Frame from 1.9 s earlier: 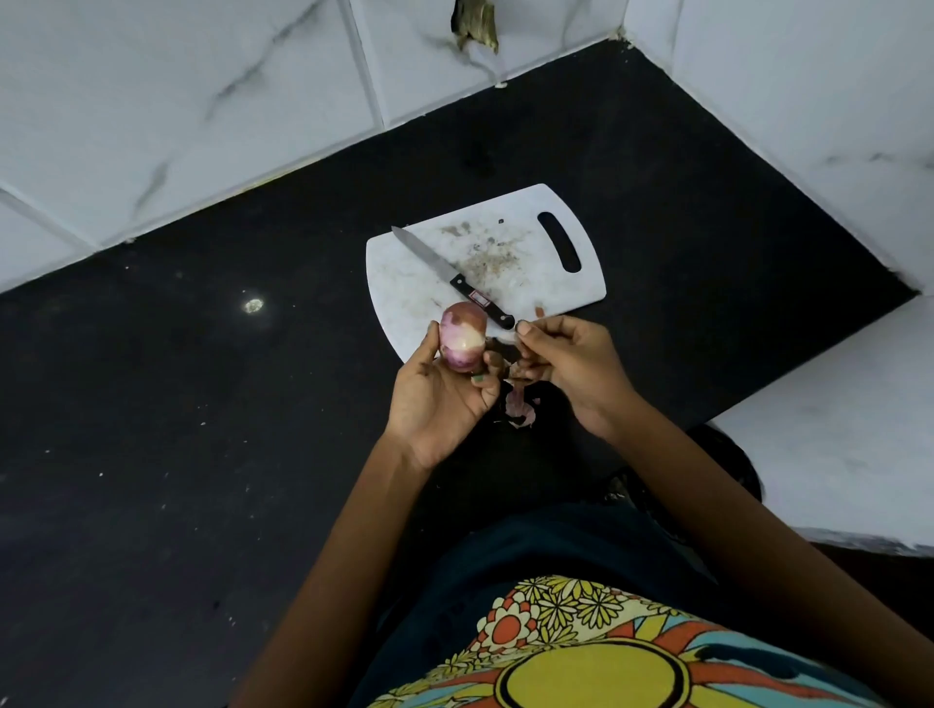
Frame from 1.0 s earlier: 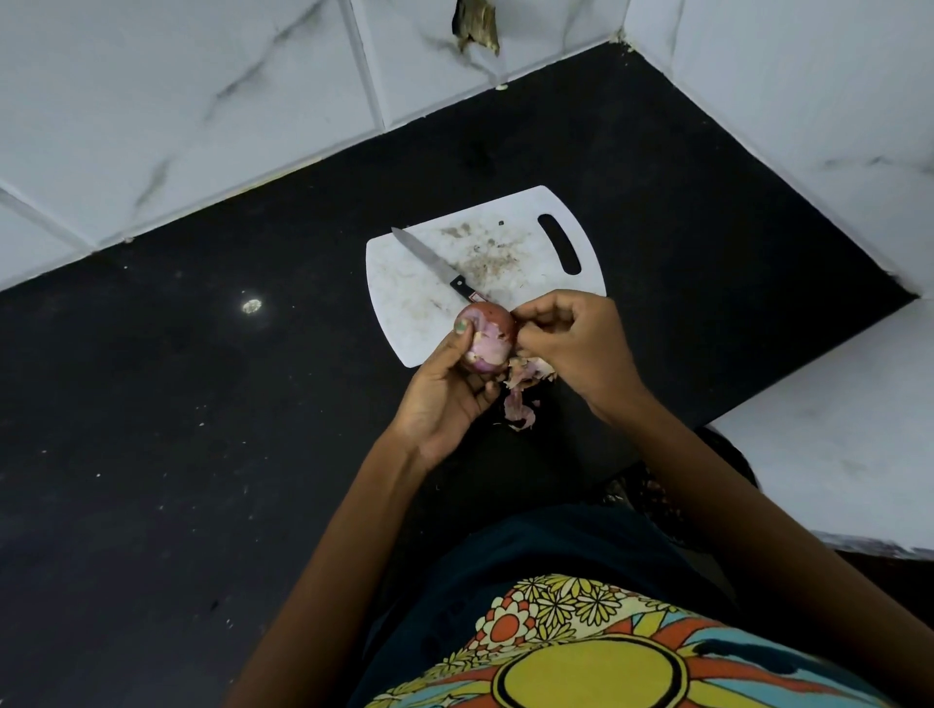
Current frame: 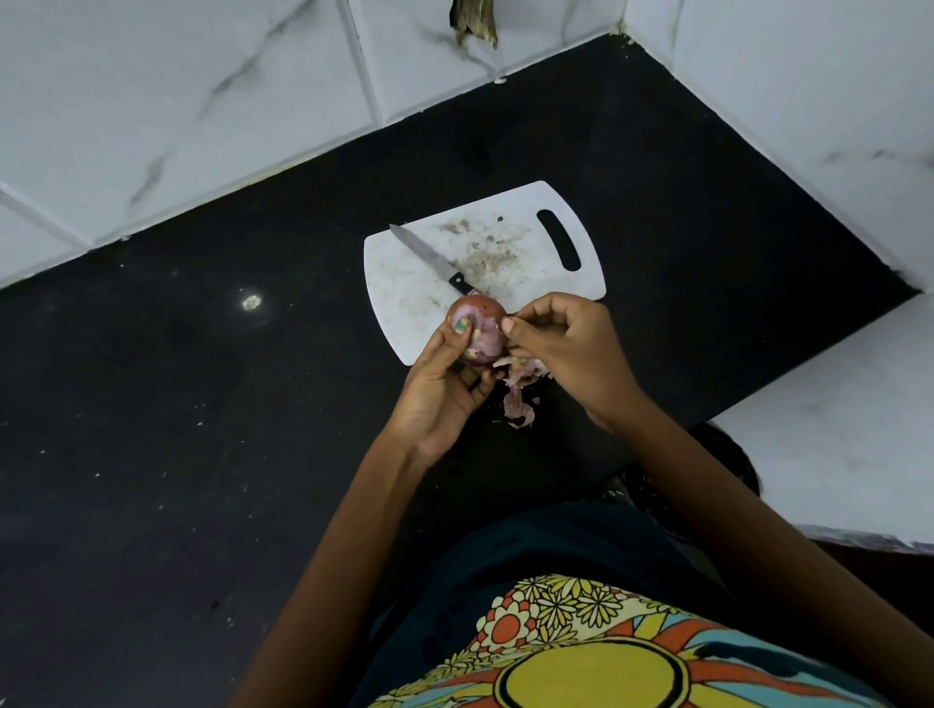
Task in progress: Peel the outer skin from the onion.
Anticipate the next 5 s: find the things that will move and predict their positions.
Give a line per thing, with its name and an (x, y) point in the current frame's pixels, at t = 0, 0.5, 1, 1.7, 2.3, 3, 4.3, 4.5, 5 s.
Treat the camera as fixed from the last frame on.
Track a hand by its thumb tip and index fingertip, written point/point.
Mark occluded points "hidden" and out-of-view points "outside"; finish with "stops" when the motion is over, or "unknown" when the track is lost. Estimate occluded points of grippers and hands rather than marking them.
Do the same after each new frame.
red onion: (477, 328) (481, 333) (486, 335) (461, 279) (440, 201) (445, 203) (447, 219) (443, 217) (451, 231)
left hand: (468, 321)/(485, 316) (473, 323)/(491, 322) (473, 324)/(497, 329) (454, 275)/(471, 262) (425, 194)/(461, 197) (436, 197)/(454, 175) (431, 211)/(454, 203) (413, 207)/(461, 210) (424, 220)/(454, 216)
right hand: (505, 324)/(511, 325) (509, 320)/(508, 310) (521, 329)/(513, 313) (497, 270)/(499, 269) (503, 273)/(512, 280) (467, 198)/(471, 166) (486, 201)/(486, 191) (508, 229)/(508, 229) (484, 198)/(476, 188)

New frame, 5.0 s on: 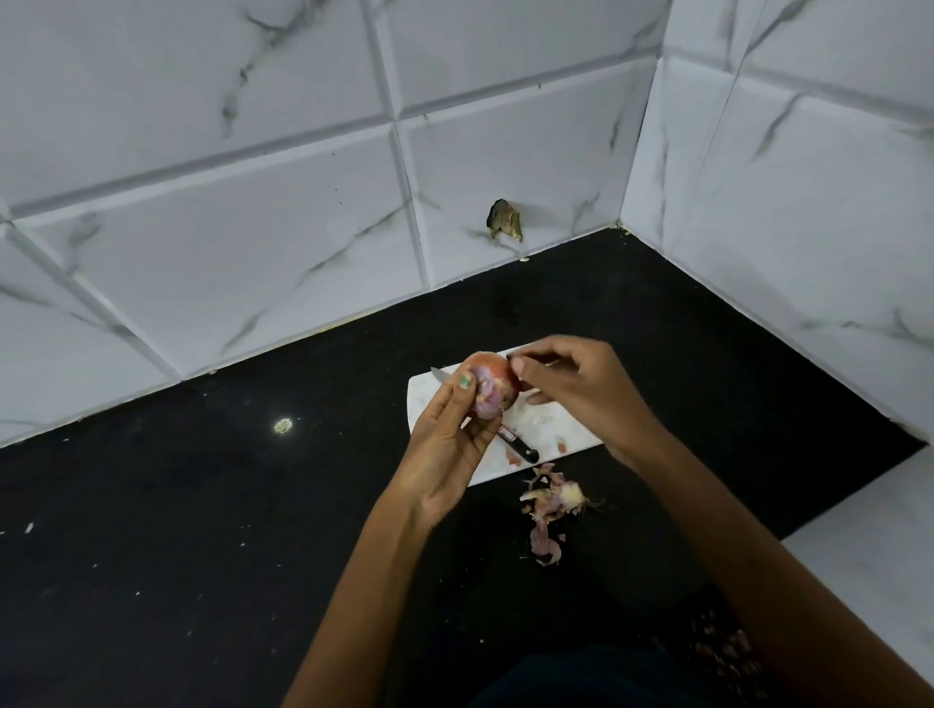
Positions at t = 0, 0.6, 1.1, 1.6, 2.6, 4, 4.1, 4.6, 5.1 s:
red onion: (489, 384) (490, 381) (483, 382) (484, 378) (488, 388) (484, 391) (482, 390) (473, 392) (476, 398)
left hand: (468, 375)/(491, 371) (472, 371)/(496, 371) (473, 373)/(492, 361) (461, 368)/(490, 369) (462, 365)/(498, 368) (455, 372)/(496, 378) (451, 369)/(494, 377) (442, 366)/(503, 376) (444, 371)/(506, 386)
right hand: (516, 361)/(509, 354) (525, 381)/(518, 369) (513, 380)/(514, 367) (523, 373)/(525, 378) (506, 391)/(507, 362) (509, 388)/(508, 373) (520, 382)/(511, 372) (484, 394)/(491, 365) (503, 395)/(499, 376)

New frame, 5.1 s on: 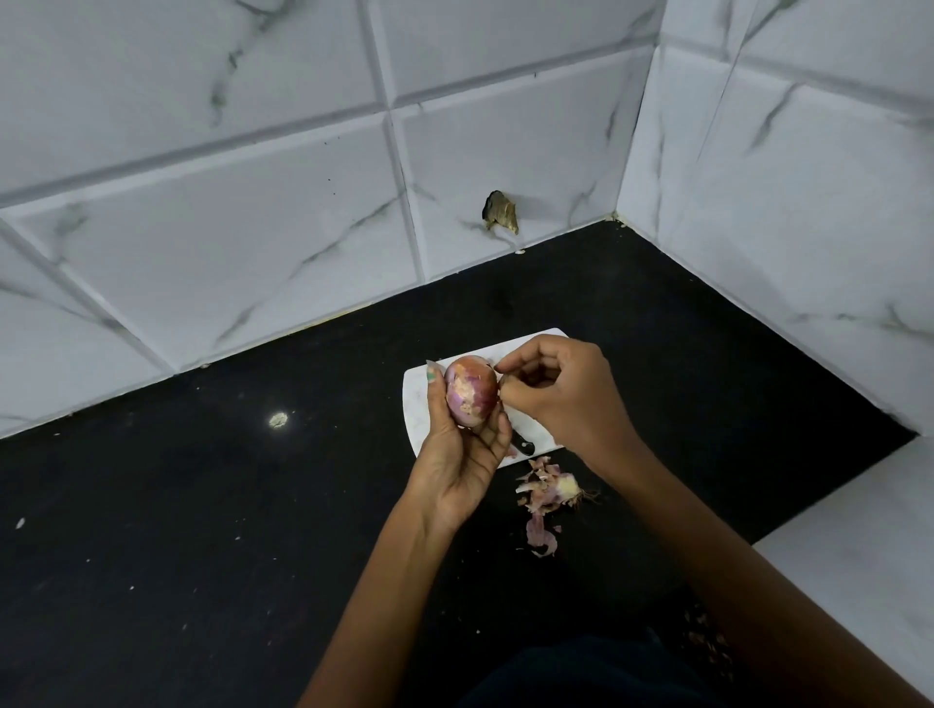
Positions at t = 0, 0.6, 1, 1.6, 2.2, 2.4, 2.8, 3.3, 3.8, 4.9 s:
left hand: (440, 363)/(501, 377) (439, 362)/(510, 378) (456, 364)/(486, 401) (456, 359)/(487, 366) (455, 358)/(488, 370) (455, 359)/(494, 378) (447, 363)/(485, 376) (446, 362)/(483, 375) (445, 363)/(481, 373) (441, 366)/(506, 378)
right hand: (499, 386)/(495, 367) (480, 398)/(469, 358) (487, 395)/(486, 392) (490, 389)/(494, 366) (508, 392)/(500, 372) (511, 378)/(500, 369) (493, 399)/(494, 375) (484, 400)/(493, 376) (493, 396)/(498, 376) (503, 407)/(497, 390)

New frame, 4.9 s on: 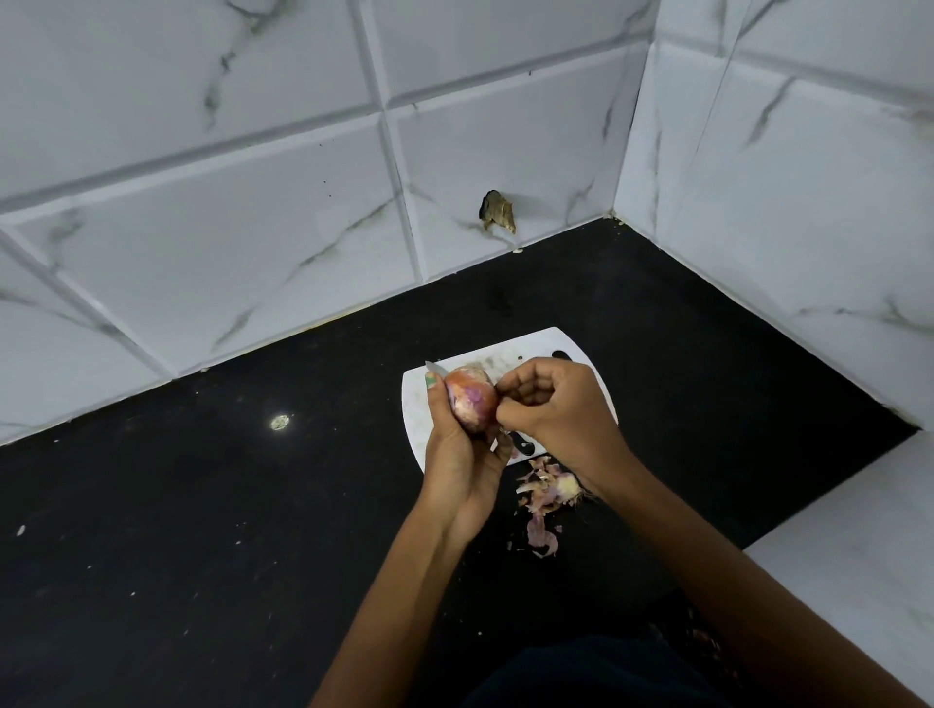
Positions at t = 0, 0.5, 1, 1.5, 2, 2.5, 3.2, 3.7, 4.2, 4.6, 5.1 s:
left hand: (438, 368)/(504, 379) (441, 374)/(511, 375) (448, 373)/(501, 401) (449, 370)/(498, 401) (440, 377)/(493, 400) (447, 361)/(473, 379) (443, 364)/(476, 384) (439, 372)/(489, 389) (436, 375)/(470, 386) (442, 373)/(484, 389) (431, 370)/(481, 390)
right hand: (501, 408)/(495, 391) (486, 408)/(468, 369) (479, 417)/(496, 411) (486, 412)/(489, 408) (520, 392)/(509, 388) (485, 415)/(491, 384) (483, 421)/(494, 396) (488, 403)/(493, 389) (491, 405)/(491, 403) (534, 413)/(519, 406) (488, 419)/(486, 402)

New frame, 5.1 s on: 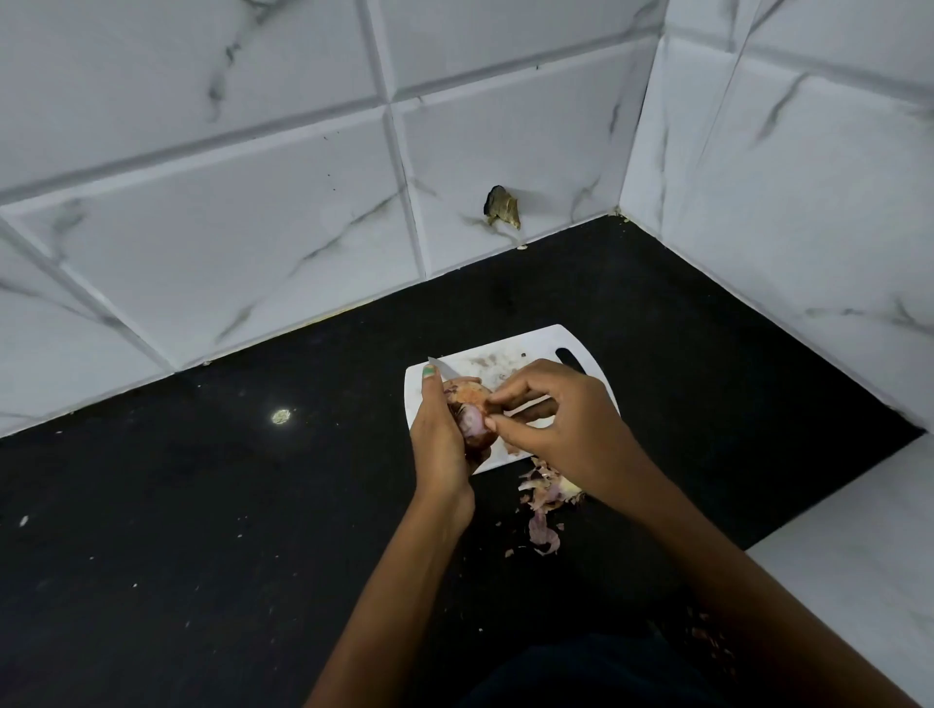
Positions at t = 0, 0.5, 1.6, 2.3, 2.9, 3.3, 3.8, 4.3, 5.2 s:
left hand: (435, 366)/(485, 387) (440, 371)/(486, 395) (432, 379)/(484, 404) (433, 380)/(479, 392) (432, 376)/(491, 397) (463, 378)/(506, 392) (462, 365)/(480, 382) (468, 371)/(484, 387) (456, 361)/(485, 376)
right hand: (492, 416)/(490, 399) (495, 420)/(496, 408) (479, 427)/(481, 410) (507, 393)/(500, 395) (523, 404)/(524, 422) (498, 403)/(502, 384) (489, 407)/(490, 387) (503, 411)/(501, 401) (524, 396)/(526, 406)

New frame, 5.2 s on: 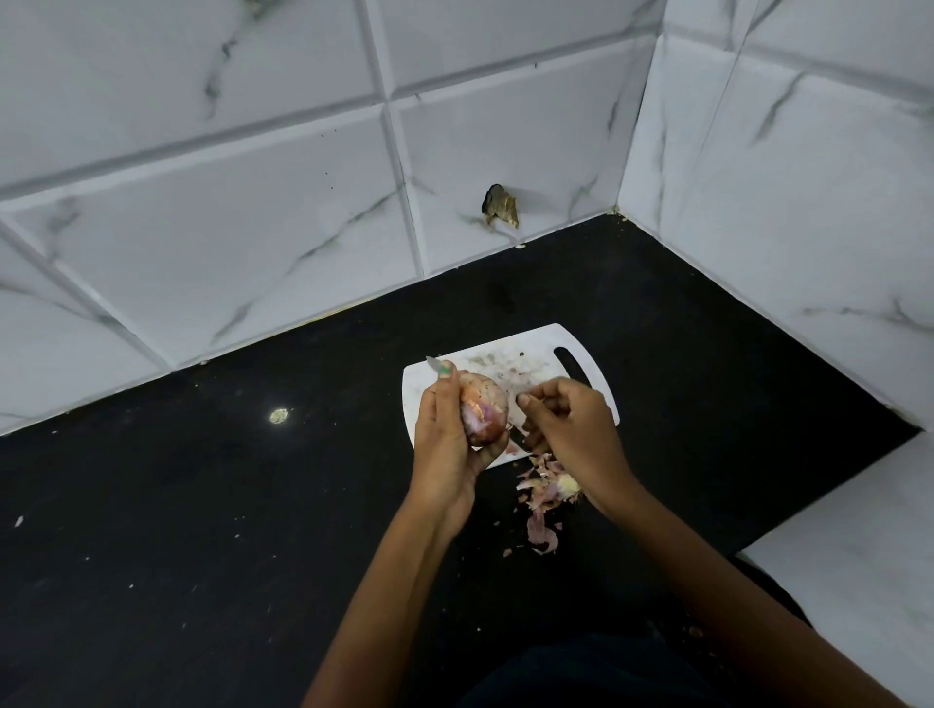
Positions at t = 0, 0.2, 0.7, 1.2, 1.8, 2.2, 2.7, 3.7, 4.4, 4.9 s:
left hand: (454, 360)/(483, 375) (444, 360)/(484, 374) (452, 354)/(483, 376) (458, 361)/(492, 391) (465, 366)/(501, 399) (455, 366)/(490, 414) (461, 367)/(491, 412) (461, 363)/(487, 399) (448, 366)/(485, 394) (445, 372)/(463, 390)
right hand: (523, 395)/(524, 405) (542, 422)/(524, 403) (482, 426)/(494, 395) (483, 424)/(494, 398) (522, 391)/(505, 399) (486, 426)/(480, 406) (506, 412)/(501, 409) (496, 424)/(501, 405) (490, 421)/(498, 403) (496, 405)/(484, 395)

